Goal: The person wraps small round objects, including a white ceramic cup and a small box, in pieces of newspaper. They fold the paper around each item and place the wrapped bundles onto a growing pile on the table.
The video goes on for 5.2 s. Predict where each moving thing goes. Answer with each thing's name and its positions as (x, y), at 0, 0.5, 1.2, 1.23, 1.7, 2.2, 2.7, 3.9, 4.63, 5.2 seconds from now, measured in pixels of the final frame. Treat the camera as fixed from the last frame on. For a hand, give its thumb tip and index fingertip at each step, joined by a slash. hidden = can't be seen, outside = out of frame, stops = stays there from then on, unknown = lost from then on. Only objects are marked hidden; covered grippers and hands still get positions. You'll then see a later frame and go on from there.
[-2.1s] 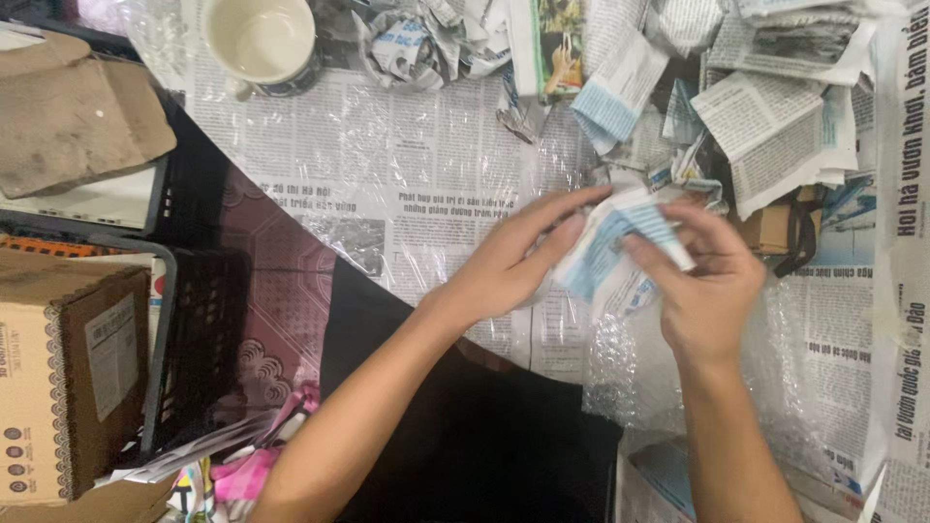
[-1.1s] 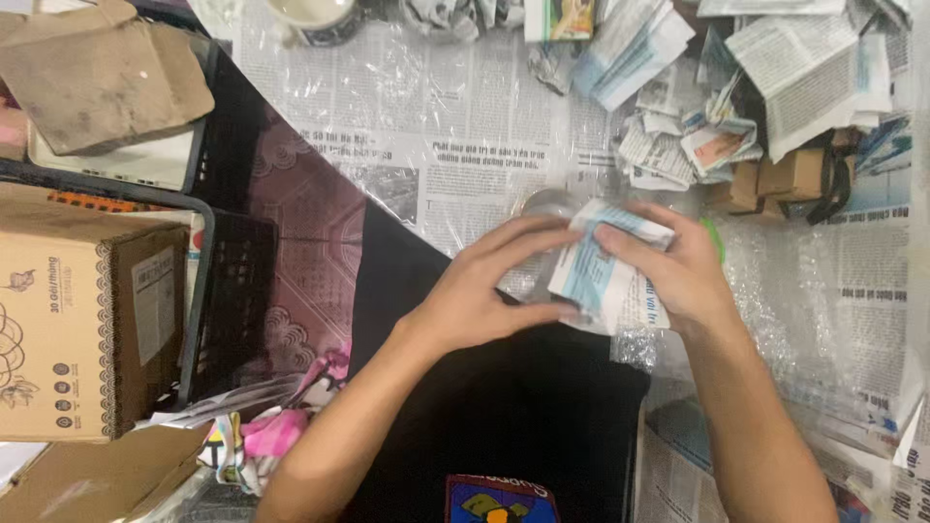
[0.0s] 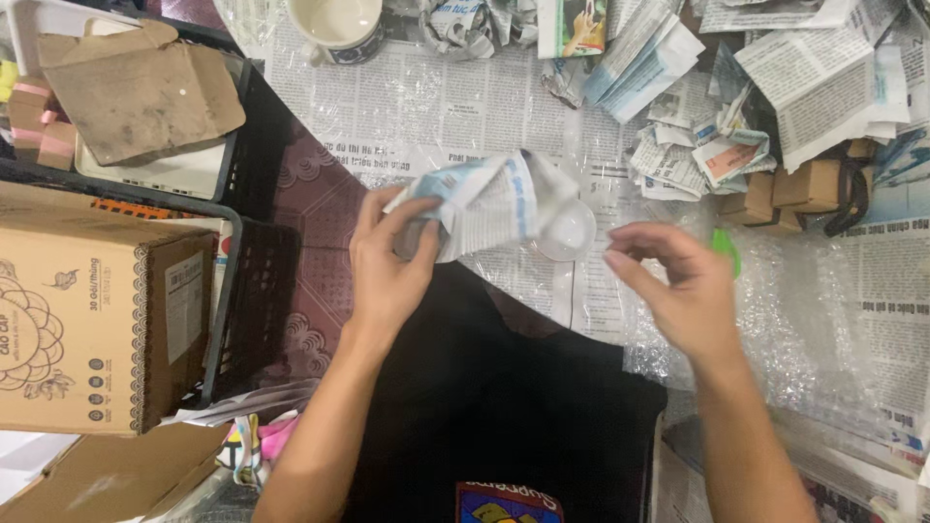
small tan ceramic cup with white interior: (565, 230) (563, 229) (663, 200) (654, 203) (586, 231) (560, 250) (553, 261) (545, 251) (555, 230) (555, 223)
newspaper piece with blue panel and brown photo: (487, 203) (482, 192) (545, 176) (552, 180) (554, 199) (542, 197) (559, 187) (577, 205) (566, 196) (554, 205)
left hand: (433, 226)/(434, 203) (431, 233)/(443, 231) (514, 249)/(499, 230) (519, 252)/(505, 233) (513, 234)/(488, 152) (489, 238)/(426, 185) (501, 276)/(510, 264) (535, 294)/(532, 266) (543, 267)/(537, 254) (502, 239)/(510, 232)
right hand: (608, 263)/(612, 233) (556, 273)/(561, 254) (642, 254)/(657, 227) (634, 252)/(649, 227) (563, 271)/(581, 262) (547, 292)/(561, 274) (539, 300)/(567, 238) (578, 285)/(577, 271) (566, 258)/(583, 226) (527, 277)/(565, 215)

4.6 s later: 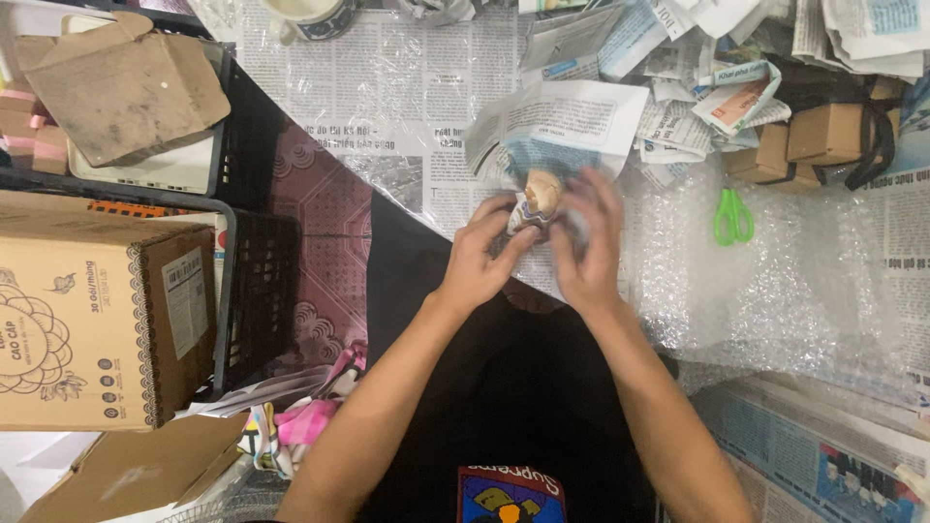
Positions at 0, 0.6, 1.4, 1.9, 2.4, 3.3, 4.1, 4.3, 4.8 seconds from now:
newspaper piece with blue panel and brown photo: (552, 157) (539, 168) (559, 166) (555, 187) (541, 200) (541, 192) stops
left hand: (532, 235)/(526, 222) (487, 209)/(495, 200) (501, 215)/(442, 146) (509, 197)/(523, 175) (496, 206)/(527, 161) (506, 198)/(535, 155) (504, 216)/(517, 197) (505, 203)/(517, 179) (516, 195)/(535, 172)
right hand: (557, 224)/(571, 189) (518, 247)/(551, 178) (518, 249)/(553, 178) (515, 262)/(541, 176) (514, 259)/(546, 174) (518, 245)/(532, 175) (528, 243)/(541, 181) (520, 248)/(526, 186) (523, 246)/(546, 190)

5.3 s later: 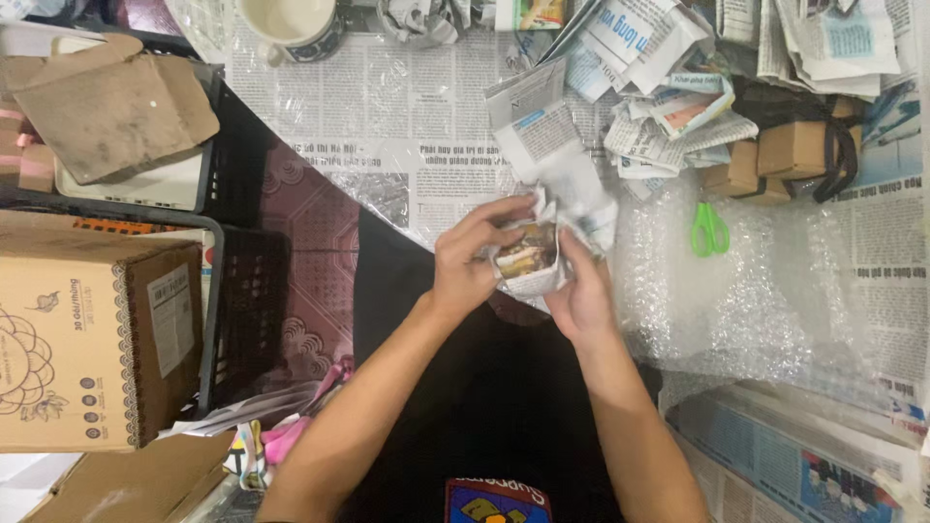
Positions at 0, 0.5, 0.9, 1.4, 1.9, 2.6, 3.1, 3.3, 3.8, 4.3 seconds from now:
newspaper piece with blue panel and brown photo: (549, 235) (541, 252) (534, 261) (523, 246) (518, 262) (522, 268) (493, 245) (478, 241) (501, 293) (492, 352)
newspaper piece with blue headline lettering: (533, 116) (533, 116) (533, 116) (533, 116) (533, 116) (533, 116) (521, 118) (497, 159) (537, 191) (521, 243)
left hand: (533, 241)/(513, 238) (538, 248)/(519, 242) (540, 263)/(561, 220) (514, 238)/(546, 207) (515, 227)/(533, 213) (506, 229)/(527, 223) (468, 210)/(494, 208) (447, 206)/(477, 200) (497, 249)/(520, 240) (500, 312)/(522, 290)
right hand: (566, 234)/(551, 210) (566, 231)/(557, 212) (544, 242)/(530, 229) (517, 247)/(543, 210) (538, 223)/(520, 215) (544, 228)/(536, 191) (546, 178)/(535, 162) (550, 180)/(561, 175) (600, 180)/(590, 168) (571, 239)/(589, 226)

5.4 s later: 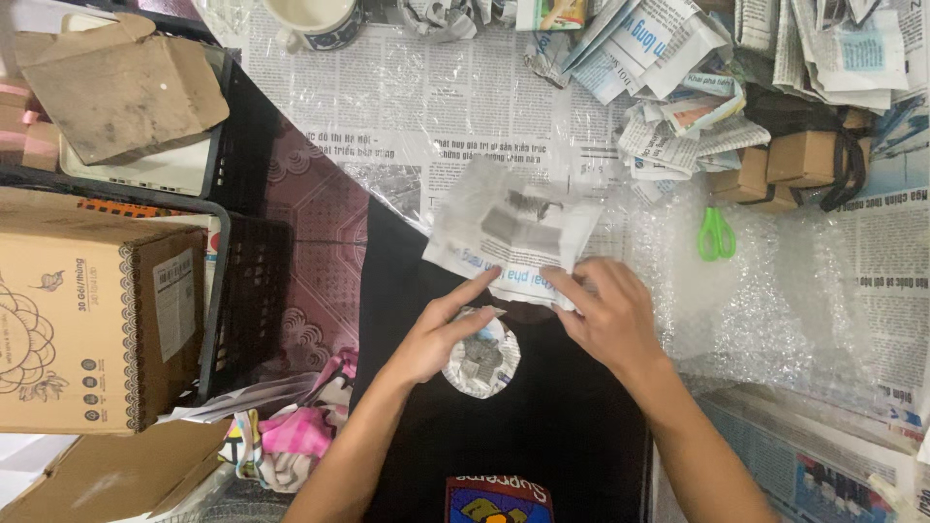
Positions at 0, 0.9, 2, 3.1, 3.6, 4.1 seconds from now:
newspaper piece with blue panel and brown photo: (481, 357) (407, 288) (539, 224) hidden hidden hidden
newspaper piece with blue headline lettering: (513, 232) (575, 185) (590, 182) (528, 175) (523, 168) (532, 177)
left hand: (489, 313)/(496, 271) (378, 245)/(385, 218) (528, 190)/(545, 183) (515, 196)/(512, 145) (516, 197)/(517, 186) (521, 203)/(523, 191)
right hand: (558, 303)/(546, 272) (660, 218)/(660, 194) (666, 231)/(661, 211) (524, 264)/(529, 238) (518, 271)/(523, 241) (539, 216)/(548, 197)

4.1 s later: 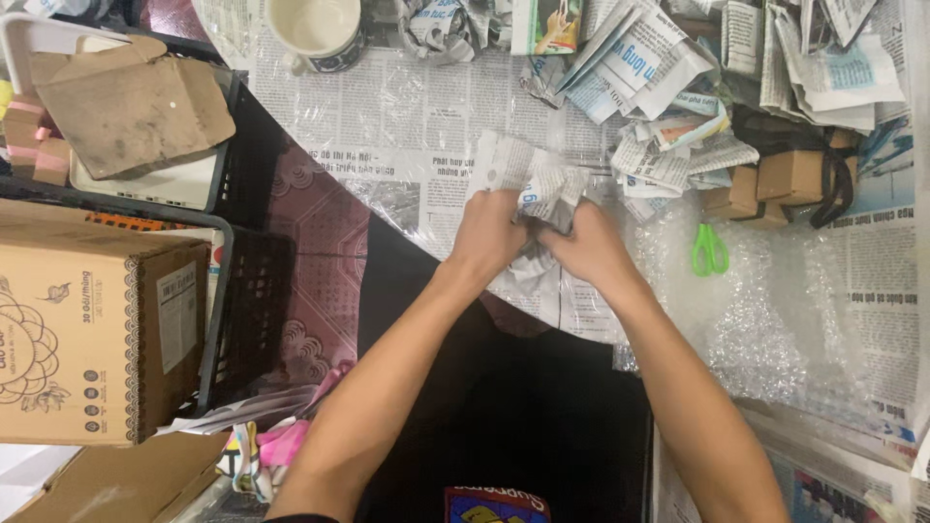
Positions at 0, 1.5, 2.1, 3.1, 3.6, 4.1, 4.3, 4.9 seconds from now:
newspaper piece with blue headline lettering: (529, 192) (525, 210) (533, 232) (506, 240) (550, 216) (529, 221) (530, 224) (519, 229)
left hand: (520, 217)/(522, 205) (529, 244)/(539, 218) (529, 208)/(531, 192) (527, 228)/(496, 197) (550, 200)/(547, 189) (527, 202)/(527, 183) (533, 200)/(536, 177) (531, 212)/(510, 179)
right hand: (537, 230)/(546, 211) (557, 229)/(545, 195) (538, 246)/(545, 196) (545, 230)/(544, 200) (555, 231)/(556, 175) (550, 219)/(548, 185) (547, 224)/(554, 203) (545, 220)/(548, 209)

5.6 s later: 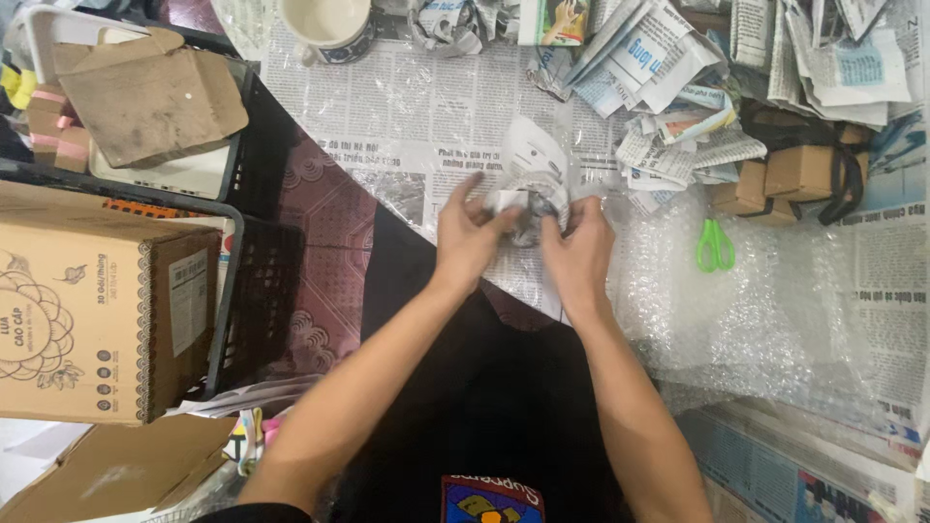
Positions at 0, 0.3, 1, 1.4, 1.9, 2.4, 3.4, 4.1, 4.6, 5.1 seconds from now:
newspaper piece with blue headline lettering: (530, 189) (541, 192) (533, 219) (535, 213) (530, 210) (554, 209) (536, 200) (537, 209) (567, 195) (575, 164)
left hand: (517, 210)/(484, 170) (505, 204)/(512, 178) (524, 203)/(555, 180) (518, 192)/(549, 169) (543, 189)/(549, 162) (521, 181)/(536, 163) (547, 231)/(559, 182) (522, 153)/(526, 179) (526, 141)/(552, 171) (554, 121)/(554, 155)
right hand: (550, 217)/(563, 214) (536, 223)/(558, 170) (543, 212)/(537, 196) (540, 195)/(543, 185) (545, 189)/(549, 174) (598, 187)/(562, 166) (555, 194)/(553, 179) (576, 198)/(544, 193) (617, 164)/(583, 190) (609, 122)/(574, 149)

